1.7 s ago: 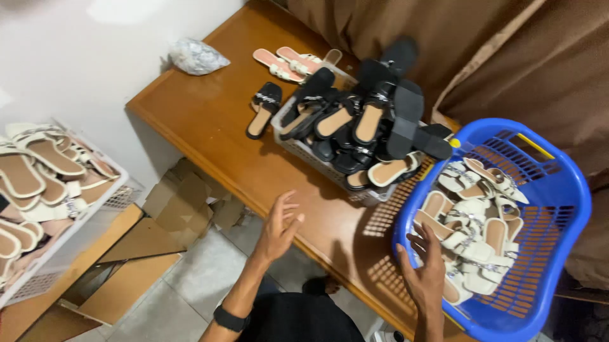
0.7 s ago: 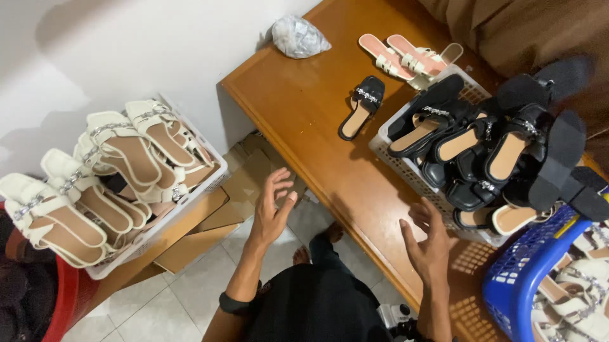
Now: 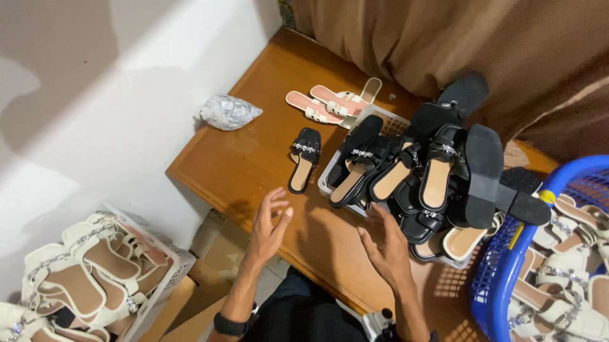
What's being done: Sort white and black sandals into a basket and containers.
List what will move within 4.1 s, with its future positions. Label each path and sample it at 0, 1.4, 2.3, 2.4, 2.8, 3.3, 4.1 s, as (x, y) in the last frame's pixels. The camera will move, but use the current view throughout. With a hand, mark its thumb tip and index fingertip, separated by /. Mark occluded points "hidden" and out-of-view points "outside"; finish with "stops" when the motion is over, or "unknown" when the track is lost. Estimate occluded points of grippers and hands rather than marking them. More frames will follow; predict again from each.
white sandal with rhinestone strap: (335, 101) (342, 100) (319, 127) (324, 135) (357, 196) (410, 283) outside
left hand: (289, 211)/(280, 189) (338, 115)/(354, 82) (315, 109)/(332, 92) (320, 123)/(336, 103) (336, 153)/(350, 149) (401, 246)/(411, 237) outside
right hand: (360, 228)/(374, 202) (338, 125)/(354, 115) (319, 141)/(353, 115) (325, 155)/(350, 132) (364, 221)/(385, 201) (429, 338)/(462, 322) outside

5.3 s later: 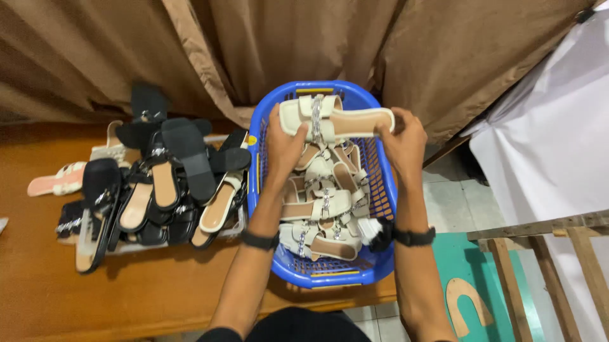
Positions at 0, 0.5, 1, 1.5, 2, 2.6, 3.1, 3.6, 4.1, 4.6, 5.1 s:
white sandal with rhinestone strap: (335, 120) (327, 152) (331, 161) (316, 166) stops
left hand: (306, 126)/(279, 104) (312, 148)/(287, 143) (316, 141)/(290, 128) (270, 198)/(246, 180) outside/(133, 333) outside outside outside outside outside (35, 203)/(34, 202)
right hand: (379, 124)/(393, 110) (351, 150)/(364, 145) (350, 147)/(365, 128) (312, 162)/(313, 128) (194, 278)/(172, 241) outside outside/(17, 330) (23, 305)/(24, 274) outside/(0, 244) outside/(7, 212) (59, 199)/(81, 185)

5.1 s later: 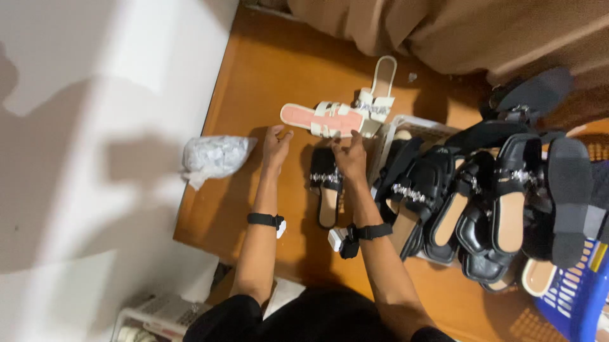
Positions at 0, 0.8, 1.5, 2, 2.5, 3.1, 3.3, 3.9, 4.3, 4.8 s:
white sandal with rhinestone strap: (324, 120) (315, 127) (331, 182) (471, 271) outside outside outside outside outside outside
left hand: (291, 132)/(282, 126) (281, 132)/(274, 120) (291, 201)/(274, 206) (438, 294)/(444, 278) outside outside outside outside outside outside
right hand: (335, 145)/(355, 131) (335, 140)/(360, 124) (391, 194)/(403, 164) (543, 314)/(552, 286) outside outside outside outside outside outside

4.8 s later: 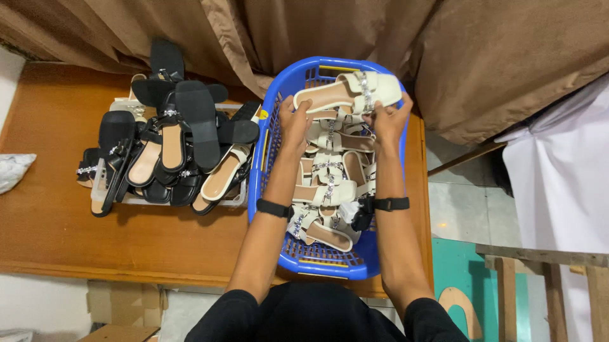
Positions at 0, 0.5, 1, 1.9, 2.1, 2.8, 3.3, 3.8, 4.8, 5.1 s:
white sandal with rhinestone strap: (346, 95) (338, 113) (345, 107) (304, 117) stops
white sandal with rhinestone strap: (131, 99) (131, 99) (131, 99) (131, 99) (131, 99) (131, 99) (131, 99) (131, 99) (131, 99) (123, 115)
left hand: (310, 100)/(294, 93) (319, 108)/(296, 106) (316, 103)/(301, 96) outside/(62, 338) outside outside outside outside (106, 131)/(106, 125) (117, 137)/(120, 115)
right hand: (377, 103)/(399, 91) (364, 127)/(387, 119) (370, 102)/(385, 88) (143, 271)/(127, 256) (104, 301)/(91, 288) (49, 291)/(37, 282) (48, 247)/(39, 236) (48, 219)/(45, 210) (39, 170)/(49, 162) (40, 162)/(56, 150)

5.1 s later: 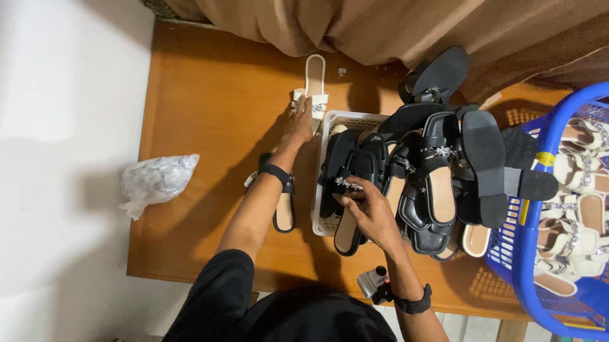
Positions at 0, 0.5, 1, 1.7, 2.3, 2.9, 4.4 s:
white sandal with rhinestone strap: (312, 95) (310, 99) (306, 151) (463, 303) outside (595, 341) (578, 272)
left hand: (306, 126)/(309, 95) (300, 104)/(297, 96) (289, 178)/(287, 162) (439, 321)/(461, 311) outside (597, 338)/(598, 314) (592, 285)/(579, 271)
right hand: (346, 199)/(350, 178) (345, 194)/(350, 177) (367, 211)/(369, 190) (495, 296)/(496, 274) outside outside outside

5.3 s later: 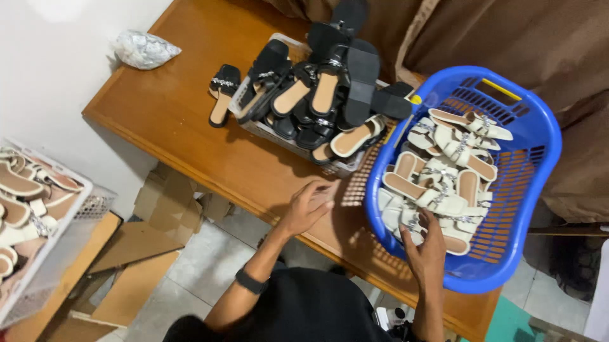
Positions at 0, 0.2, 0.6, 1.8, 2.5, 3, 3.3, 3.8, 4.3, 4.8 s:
black sandal with rhinestone strap: (360, 84) (360, 84) (360, 84) (360, 75) (315, 125) (296, 189) (314, 216) (386, 232) (428, 218) (429, 211)
left hand: (332, 206)/(330, 186) (261, 190)/(260, 174) (245, 164)/(245, 150) (328, 110)/(327, 91) (292, 102)/(286, 75) (263, 162)/(262, 155) (284, 187)/(285, 179) (352, 197)/(358, 186) (398, 202)/(393, 181) (402, 200)/(397, 175)
right hand: (402, 228)/(425, 211) (351, 204)/(375, 187) (316, 175)/(337, 157) (343, 101)/(370, 92) (351, 166)/(338, 164) (335, 224)/(324, 221) (342, 255)/(342, 246) (418, 269)/(430, 258) (459, 252)/(487, 231) (460, 240)/(481, 219)

